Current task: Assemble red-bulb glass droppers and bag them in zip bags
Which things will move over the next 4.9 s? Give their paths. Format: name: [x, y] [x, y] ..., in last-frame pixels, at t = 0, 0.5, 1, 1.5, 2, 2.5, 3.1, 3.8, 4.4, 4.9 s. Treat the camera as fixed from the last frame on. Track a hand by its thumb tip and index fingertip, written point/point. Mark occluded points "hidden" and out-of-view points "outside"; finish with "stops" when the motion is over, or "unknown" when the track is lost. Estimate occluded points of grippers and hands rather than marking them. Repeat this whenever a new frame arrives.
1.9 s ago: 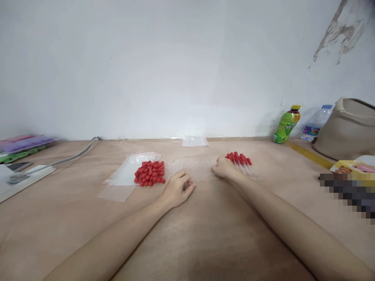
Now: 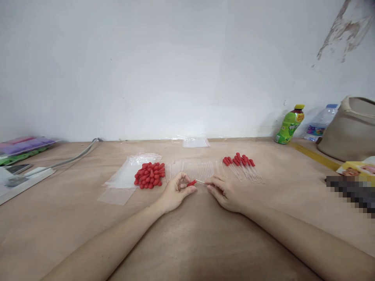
red rubber bulb: [192, 183] [193, 188] [192, 191] [192, 192] [192, 190] hidden hidden hidden hidden hidden
clear glass dropper tube: [202, 183] [203, 188] [203, 190] [203, 191] [202, 189] hidden hidden hidden hidden hidden
clear glass dropper tube: hidden hidden hidden hidden hidden hidden hidden [213, 172] [205, 182] [203, 184]
left hand: [196, 187]/[191, 183] [197, 190]/[197, 191] [198, 195]/[198, 194] [195, 193]/[197, 191] [195, 193]/[195, 186] [194, 192]/[195, 186] [194, 193]/[196, 191] [160, 172]/[157, 175] [189, 183]/[193, 183] [193, 186]/[194, 183]
right hand: [210, 187]/[204, 185] [209, 189]/[202, 190] [208, 190]/[201, 191] [207, 190]/[203, 194] [208, 189]/[205, 192] [237, 162]/[243, 171] [226, 169]/[230, 174] [220, 175]/[220, 177] [214, 184]/[208, 183] [211, 187]/[205, 186]

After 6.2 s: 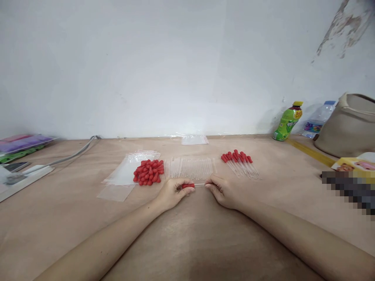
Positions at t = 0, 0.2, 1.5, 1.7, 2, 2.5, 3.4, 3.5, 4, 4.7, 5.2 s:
red rubber bulb: hidden hidden hidden hidden hidden hidden [183, 169] [193, 184] [191, 183] [189, 180] [188, 184]
clear glass dropper tube: hidden hidden hidden hidden hidden [216, 164] [217, 161] [214, 163] [204, 172] [201, 180] [200, 183]
left hand: [194, 189]/[195, 187] [194, 190]/[195, 189] [191, 187]/[193, 179] [191, 187]/[193, 183] [191, 187]/[194, 185] [174, 170]/[172, 173] [181, 171]/[180, 172] [191, 184]/[191, 184] [194, 183]/[195, 184] [192, 182]/[193, 182] [194, 187]/[195, 184]
right hand: [208, 184]/[207, 188] [207, 186]/[205, 190] [238, 158]/[243, 167] [237, 160]/[242, 168] [220, 165]/[225, 169] [221, 168]/[224, 171] [224, 164]/[224, 166] [221, 166]/[220, 167] [213, 176]/[208, 175] [209, 183]/[202, 182] [213, 183]/[205, 183]

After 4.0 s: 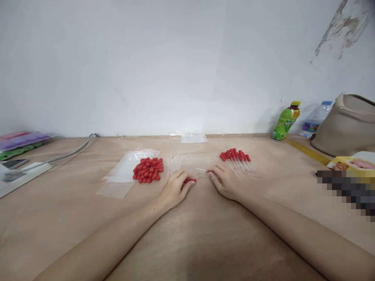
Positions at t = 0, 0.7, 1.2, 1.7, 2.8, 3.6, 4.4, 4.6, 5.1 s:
clear glass dropper tube: [203, 170] [200, 178] [199, 181] [200, 184] [198, 185] [200, 183] [200, 182] stops
right hand: [211, 174]/[207, 173] [208, 181]/[201, 180] [212, 181]/[204, 180] [208, 183]/[206, 187] [201, 183]/[203, 193] [203, 182]/[204, 189] [203, 181]/[207, 189] [203, 181]/[208, 191] [207, 179]/[209, 184]

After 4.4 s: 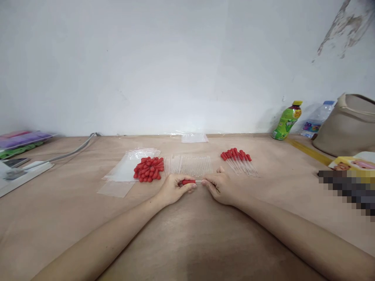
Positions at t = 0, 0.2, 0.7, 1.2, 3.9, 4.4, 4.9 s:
red rubber bulb: hidden hidden hidden hidden hidden [172, 193] [178, 188]
clear glass dropper tube: hidden hidden hidden hidden [218, 160] [213, 159] [210, 166]
pile of red rubber bulbs: [149, 169] [149, 169] [149, 169] [149, 169] hidden [167, 171] [164, 168]
left hand: [197, 185]/[198, 185] [197, 186]/[198, 184] [194, 184]/[194, 174] [194, 188]/[199, 183] unknown
right hand: [204, 180]/[208, 189] [204, 181]/[208, 190] [207, 179]/[210, 183] [233, 157]/[236, 161] [221, 164]/[221, 164] [218, 161]/[215, 162] [216, 170]/[213, 170]

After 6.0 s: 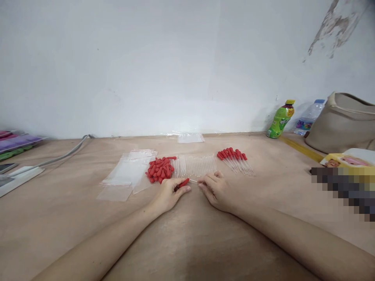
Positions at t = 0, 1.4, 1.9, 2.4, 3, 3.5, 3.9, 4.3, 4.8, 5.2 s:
red rubber bulb: [183, 183] [183, 181] [184, 187] [184, 186] [186, 185] [184, 187] [185, 188] [210, 151] hidden hidden
clear glass dropper tube: [196, 182] [197, 181] [197, 185] [197, 184] [198, 185] [197, 186] [198, 187] [217, 159] hidden hidden
left hand: [192, 186]/[187, 193] [190, 184]/[190, 181] [193, 188]/[192, 190] [192, 188]/[192, 187] [193, 189]/[192, 191] [193, 189]/[192, 194] [193, 190]/[195, 192] [190, 187]/[189, 177] stops
right hand: [202, 185]/[198, 184] [205, 182]/[204, 184] [203, 185]/[201, 187] [200, 186]/[202, 190] [201, 186]/[200, 189] [200, 185]/[201, 190] [198, 186]/[204, 193] [219, 160]/[220, 168] [227, 158]/[232, 164] [224, 158]/[232, 164]

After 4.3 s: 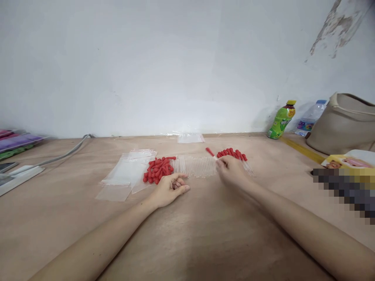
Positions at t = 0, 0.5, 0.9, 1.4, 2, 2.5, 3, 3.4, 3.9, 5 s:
clear glass dropper tube: hidden hidden hidden hidden [211, 166] [209, 175] [203, 181] [203, 182] [202, 187] [201, 189]
left hand: [189, 188]/[189, 177] [190, 188]/[190, 179] [190, 188]/[190, 180] [189, 186]/[189, 183] [173, 174]/[164, 174] [189, 189]/[187, 189] [191, 184]/[192, 183] [191, 184]/[193, 181] [194, 190]/[198, 192] [195, 192]/[196, 190]
right hand: [219, 161]/[220, 169] [227, 158]/[232, 165] [224, 159]/[232, 165] [216, 162]/[218, 163] [218, 173]/[213, 167] [216, 177]/[213, 178] [211, 184]/[206, 183] [209, 185]/[205, 184] [207, 187]/[203, 190] [206, 188]/[205, 191]

